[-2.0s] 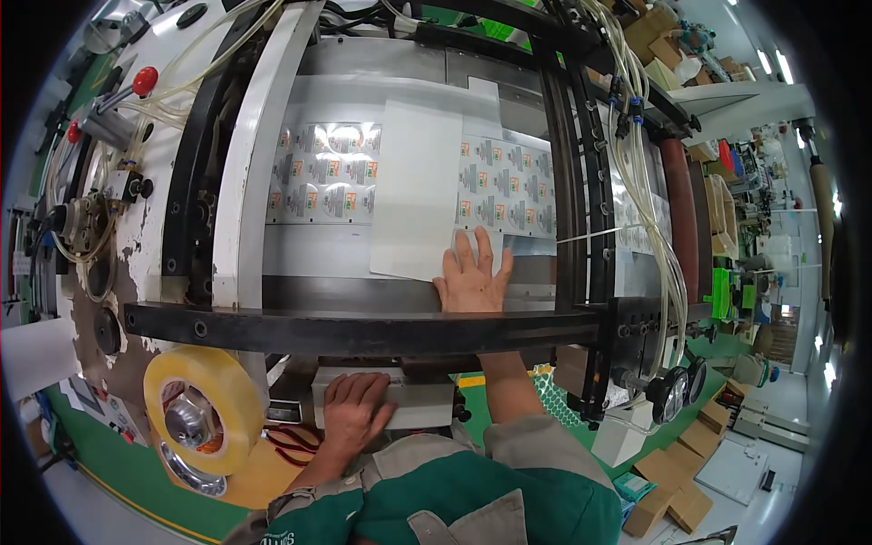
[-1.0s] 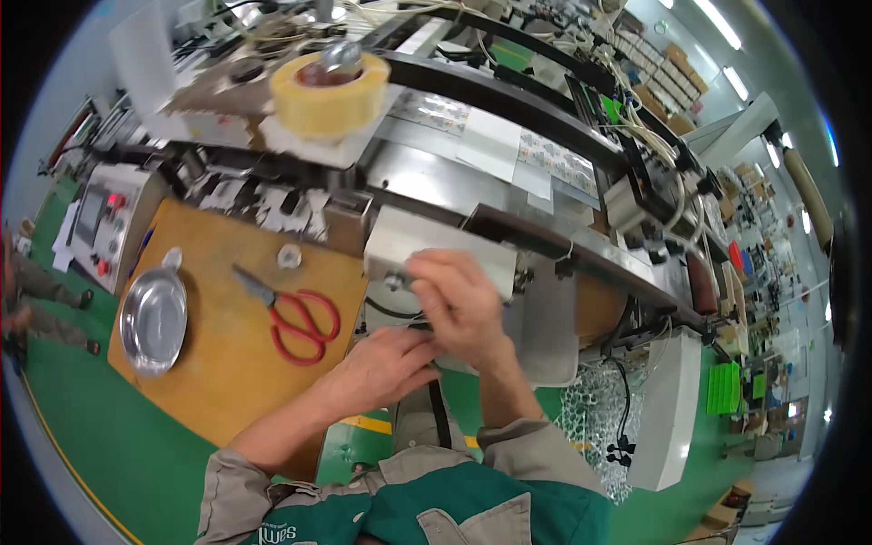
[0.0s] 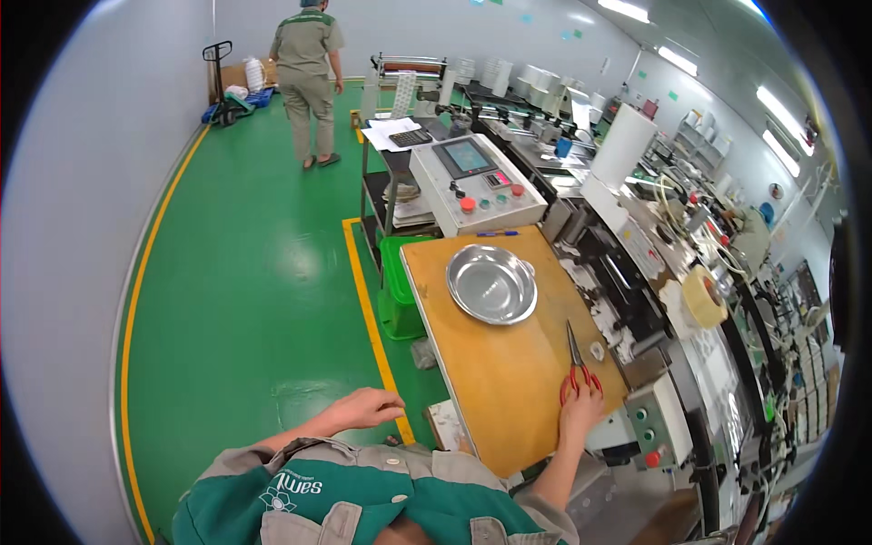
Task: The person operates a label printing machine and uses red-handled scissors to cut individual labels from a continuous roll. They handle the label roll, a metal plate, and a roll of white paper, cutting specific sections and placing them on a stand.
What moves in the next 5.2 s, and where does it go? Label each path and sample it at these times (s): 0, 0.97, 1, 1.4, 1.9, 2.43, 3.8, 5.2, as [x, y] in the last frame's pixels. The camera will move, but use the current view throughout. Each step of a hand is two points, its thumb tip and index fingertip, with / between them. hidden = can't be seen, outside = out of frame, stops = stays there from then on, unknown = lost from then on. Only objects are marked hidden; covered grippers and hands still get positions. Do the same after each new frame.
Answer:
red-handled scissors: [578, 368] [575, 355] [574, 349] [577, 274] [580, 244] [584, 223] [573, 208] [628, 177]
left hand: [400, 414]/[401, 405] [482, 181]/[493, 180] [497, 175]/[508, 175] [583, 146]/[585, 162] [598, 149]/[610, 169] [623, 157]/[616, 147] [587, 169]/[582, 168] [589, 163]/[584, 164]
right hand: [571, 393]/[581, 386] [557, 371]/[579, 365] [559, 366]/[582, 358] [541, 315]/[582, 287] [548, 285]/[587, 262] [553, 264]/[589, 239] [581, 208]/[567, 209] [620, 174]/[625, 189]

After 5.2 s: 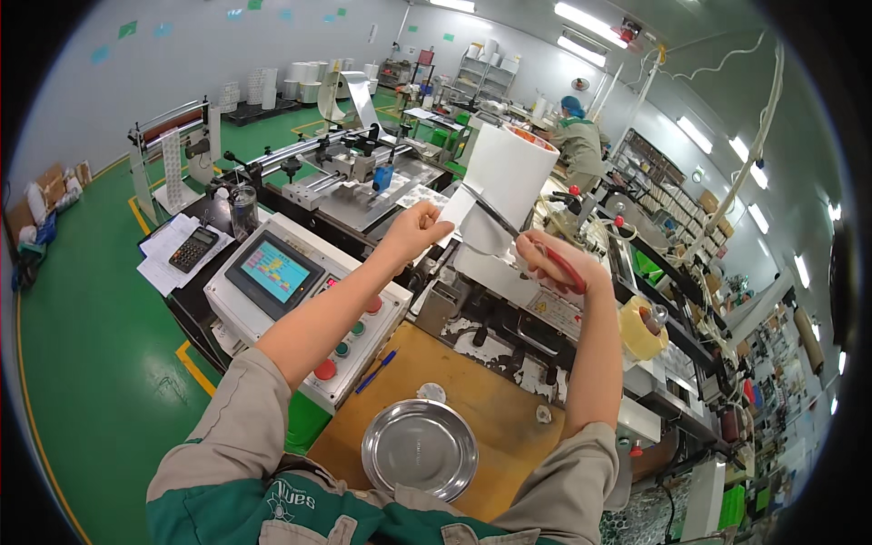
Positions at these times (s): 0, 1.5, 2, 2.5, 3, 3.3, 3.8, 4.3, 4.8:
red-handled scissors: [534, 249] hidden hidden [140, 356] [124, 347] [132, 259] [124, 225] [120, 202] [115, 170]
white adhesive paper strip: [456, 210] [59, 408] [38, 321] [67, 247] [93, 203] [89, 187] [81, 173] [85, 159] [101, 143]
left hand: [452, 226]/[441, 225] [59, 411]/[60, 410] [37, 324]/[39, 323] [65, 247]/[69, 248] [90, 202]/[95, 202] [87, 188]/[90, 188] [79, 173]/[81, 174] [84, 158]/[85, 160] [100, 142]/[101, 144]
right hand: [519, 246]/[522, 253] [174, 408]/[189, 412] [150, 368]/[164, 366] [132, 349]/[144, 361] [121, 339]/[122, 353] [125, 257]/[136, 261] [116, 237]/[120, 246] [117, 200]/[123, 203] [114, 168]/[115, 174]

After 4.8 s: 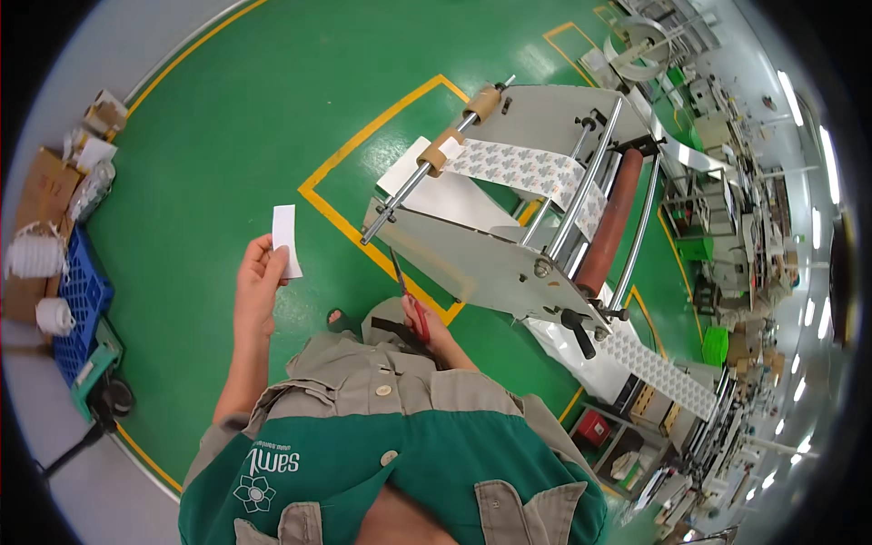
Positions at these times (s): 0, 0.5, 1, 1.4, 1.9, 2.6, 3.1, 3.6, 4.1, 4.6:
red-handled scissors: [411, 302] [410, 211] [420, 196] [422, 196] [424, 197] [423, 203] [426, 201] [436, 195] [442, 193] [401, 184]
white adhesive paper strip: [286, 241] [342, 125] [382, 108] [359, 96] [349, 117] [354, 127] [352, 130] [352, 135] [348, 139] [360, 132]
left hand: [283, 248]/[284, 240] [340, 125]/[340, 124] [378, 105]/[380, 109] [355, 92]/[357, 97] [346, 114]/[346, 119] [352, 124]/[352, 129] [350, 128]/[350, 132] [349, 131]/[349, 138] [344, 136]/[346, 141] [356, 128]/[358, 133]
right hand: [402, 298]/[399, 301] [412, 193]/[402, 208] [415, 180]/[413, 197] [417, 181]/[426, 200] [413, 191]/[437, 198] [414, 195]/[432, 200] [421, 195]/[433, 200] [430, 185]/[440, 197] [436, 185]/[442, 195] [388, 186]/[406, 184]

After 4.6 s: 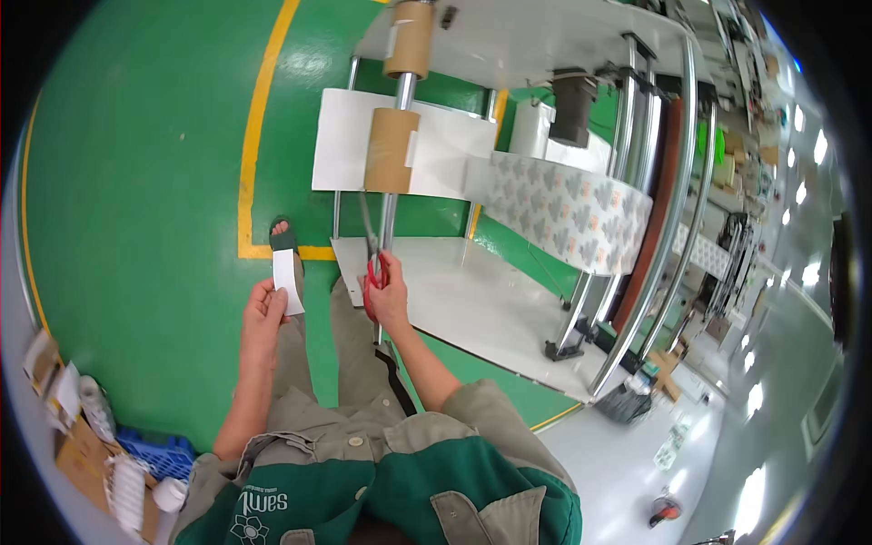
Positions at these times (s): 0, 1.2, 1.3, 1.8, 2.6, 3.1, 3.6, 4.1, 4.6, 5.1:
red-handled scissors: [373, 259] [433, 350] [434, 349] [409, 393] [426, 283] [440, 236] [430, 286] [515, 98] [507, 94] [501, 172]
white adhesive paper strip: [286, 282] [407, 289] [410, 292] [375, 309] [442, 156] [422, 110] [405, 67] [454, 84] [476, 97] [458, 171]
small white adhesive paper piece: hidden hidden hidden [401, 283] [443, 138] [421, 75] [400, 49] [426, 48] [420, 49] hidden
printed label web: [565, 207] [565, 207] [565, 207] [565, 207] [565, 207] [557, 201] [588, 165] [647, 152] [635, 136] [586, 165]
left hand: [280, 290]/[283, 281] [398, 304]/[404, 278] [400, 305]/[407, 282] [386, 307]/[391, 285] [454, 170]/[427, 120] [427, 123]/[400, 85] [413, 127]/[391, 62] [441, 132]/[417, 60] [440, 133]/[404, 53] [400, 140]/[377, 97]
right hand: [362, 278]/[379, 254] [428, 381]/[421, 338] [430, 382]/[423, 340] [400, 410]/[403, 388] [417, 279]/[427, 276] [443, 213]/[460, 217] [412, 271]/[435, 271] [495, 113]/[521, 81] [487, 108]/[511, 80] [469, 178]/[493, 164]

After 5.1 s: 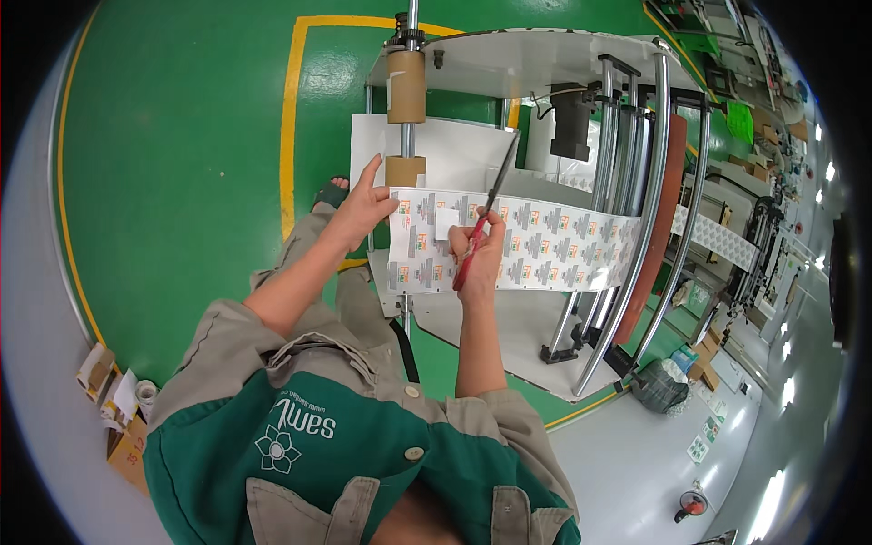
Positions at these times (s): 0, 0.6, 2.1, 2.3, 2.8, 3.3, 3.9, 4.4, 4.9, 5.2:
red-handled scissors: [482, 221] [437, 198] [424, 134] [422, 134] [515, 235] [459, 285] [422, 266] [422, 264] [420, 263] [452, 289]
white adhesive paper strip: [447, 223] [406, 210] [408, 211] [405, 207] [397, 205] [401, 199] [404, 197] stops
small white adhesive paper piece: hidden hidden [414, 144] [405, 145] [488, 226] [434, 283] [402, 265] [403, 264] [404, 260] [397, 262]
left hand: [399, 203]/[380, 160] [398, 207]/[387, 168] [407, 210]/[397, 161] [407, 210]/[396, 158] [401, 212]/[406, 201] [399, 230]/[403, 200] [402, 223]/[408, 211] [403, 223]/[410, 211] [409, 257]/[417, 226] [405, 247]/[409, 219]
right hand: [454, 230]/[477, 212] [412, 212]/[435, 197] [414, 164]/[430, 127] [409, 155]/[425, 121] [486, 242]/[511, 224] [435, 297]/[456, 279] [403, 279]/[422, 255] [407, 277]/[421, 257] [406, 273]/[429, 258] [431, 293]/[451, 283]

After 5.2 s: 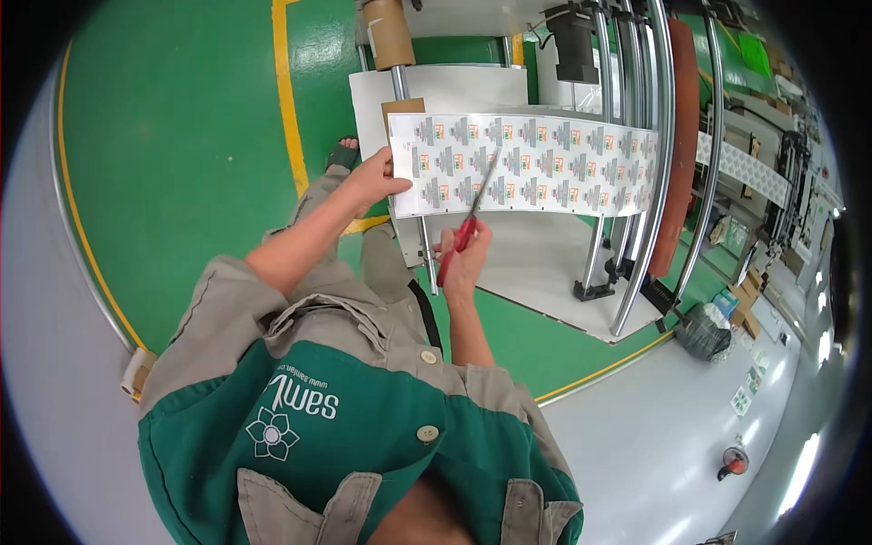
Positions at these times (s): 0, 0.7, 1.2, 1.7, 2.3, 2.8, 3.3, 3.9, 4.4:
red-handled scissors: [469, 225] [427, 256] [417, 229] [407, 235] [406, 241] [411, 245] [410, 247] [413, 251] [414, 253]
white adhesive paper strip: [401, 131] [388, 131] [382, 128] [387, 128] [401, 137] [396, 141] stops
small white adhesive paper piece: [405, 203] [387, 205] [390, 200] [391, 200] [396, 211] [402, 214] [398, 218] stops
printed label web: [525, 163] [514, 163] [510, 154] [502, 165] [511, 168] [517, 171] stops
left hand: [411, 186]/[412, 158] [399, 187]/[395, 158] [395, 184]/[390, 153] [395, 183]/[402, 157] [399, 210]/[401, 209] [387, 219]/[391, 216] [389, 219]/[396, 218] [395, 222]/[396, 221] [400, 211]/[403, 204]
right hand: [446, 232]/[467, 219] [407, 244]/[417, 245] [408, 209]/[426, 216] [385, 215]/[408, 223] [387, 220]/[411, 230] [386, 224]/[415, 233] [388, 226]/[417, 235] [388, 232]/[416, 239] [390, 234]/[417, 240]

